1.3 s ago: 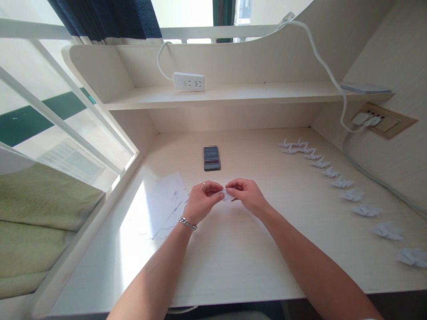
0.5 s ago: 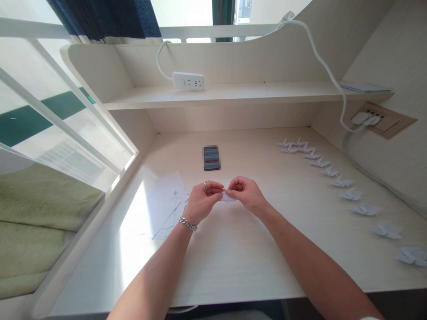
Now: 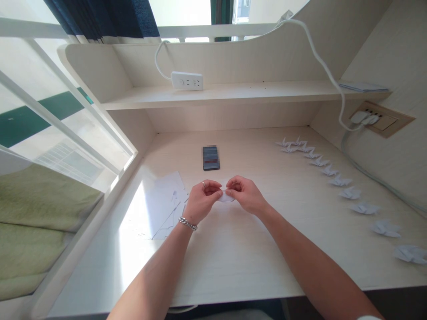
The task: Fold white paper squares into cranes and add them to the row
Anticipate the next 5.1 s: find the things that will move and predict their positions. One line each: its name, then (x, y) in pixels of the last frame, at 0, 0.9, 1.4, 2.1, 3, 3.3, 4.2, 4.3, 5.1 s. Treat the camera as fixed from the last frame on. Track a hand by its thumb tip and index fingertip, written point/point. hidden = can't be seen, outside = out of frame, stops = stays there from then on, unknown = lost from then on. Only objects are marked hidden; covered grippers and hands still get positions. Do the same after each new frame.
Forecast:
right hand: (226, 192)/(227, 188) (228, 191)/(229, 187) (231, 196)/(227, 192) (230, 194)/(230, 189) (224, 193)/(226, 180) (226, 189)/(227, 177) (224, 188)/(221, 189) (223, 190)/(222, 191) (226, 195)/(224, 193)

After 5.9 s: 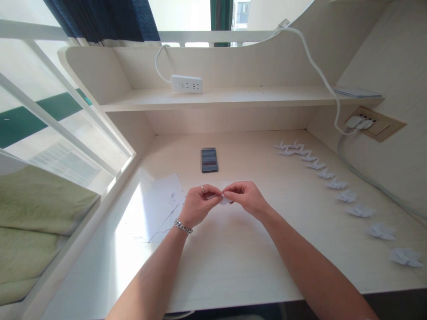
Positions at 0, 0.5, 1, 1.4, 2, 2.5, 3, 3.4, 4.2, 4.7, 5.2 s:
partly folded white paper crane: (224, 199) (224, 197) (223, 198) (224, 198) (222, 197) (224, 200) (224, 204) (224, 204) (220, 191) (223, 191) (223, 194)
right hand: (224, 194)/(222, 195) (225, 193)/(222, 192) (225, 194)/(225, 190) (225, 193)/(227, 189) (226, 194)/(225, 188) (229, 197)/(225, 191) (227, 198)/(226, 202) (229, 198)/(227, 203) (222, 194)/(222, 194) (223, 192)/(224, 186) (224, 194)/(223, 195)

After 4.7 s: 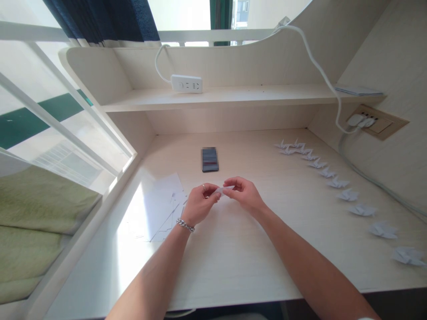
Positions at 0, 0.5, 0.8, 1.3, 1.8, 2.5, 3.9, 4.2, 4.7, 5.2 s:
right hand: (223, 191)/(224, 186) (224, 193)/(223, 194) (223, 194)/(223, 194) (223, 196)/(222, 195) (223, 194)/(221, 194) (223, 193)/(222, 193) (225, 192)/(225, 196) (226, 192)/(224, 196) (229, 195)/(228, 200) (227, 194)/(226, 197)

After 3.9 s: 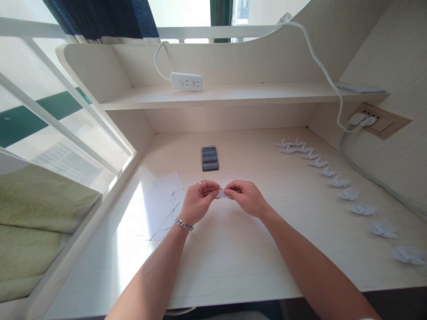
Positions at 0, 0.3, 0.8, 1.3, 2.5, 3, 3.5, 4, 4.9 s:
left hand: (221, 191)/(219, 188) (221, 193)/(221, 194) (219, 193)/(219, 195) (219, 191)/(219, 194) (215, 192)/(215, 196) (220, 189)/(219, 193) (220, 189)/(221, 190) (221, 189)/(222, 190) (220, 188)/(216, 185)
right hand: (226, 192)/(225, 195) (227, 191)/(225, 195) (230, 195)/(228, 200) (227, 193)/(226, 196) (229, 194)/(228, 198) (222, 190)/(220, 192) stops

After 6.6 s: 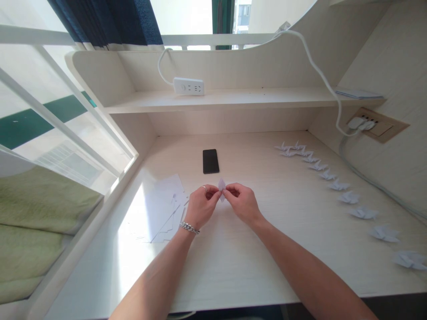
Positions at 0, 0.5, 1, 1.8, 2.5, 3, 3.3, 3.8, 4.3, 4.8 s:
partly folded white paper crane: (222, 189) (221, 184) (225, 186) (221, 188) (212, 186) (210, 185) (213, 186) (222, 189) (223, 190) (221, 193)
left hand: (221, 192)/(219, 193) (220, 192)/(224, 190) (225, 192)/(220, 188) (222, 191)/(219, 192) (214, 187)/(208, 189) (212, 187)/(206, 188) (215, 187)/(209, 188) (222, 191)/(218, 190) (222, 190)/(222, 189) (220, 189)/(217, 186)
right hand: (224, 190)/(222, 191) (222, 190)/(219, 187) (226, 186)/(225, 189) (222, 189)/(221, 191) (221, 171)/(218, 174) (221, 156)/(217, 158) (218, 182)/(216, 184) (222, 187)/(222, 188) stops

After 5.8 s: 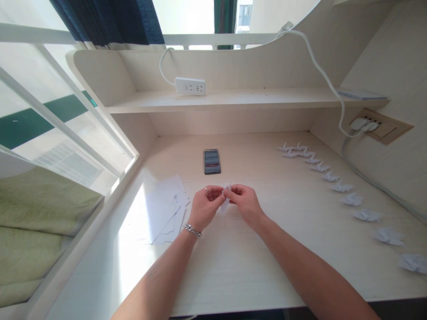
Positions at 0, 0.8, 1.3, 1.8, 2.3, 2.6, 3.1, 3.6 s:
left hand: (228, 194)/(225, 192) (224, 191)/(223, 198) (228, 195)/(226, 195) (225, 193)/(217, 181) (225, 193)/(218, 185) (223, 194)/(218, 189) (225, 195)/(220, 191) (225, 196)/(221, 192)

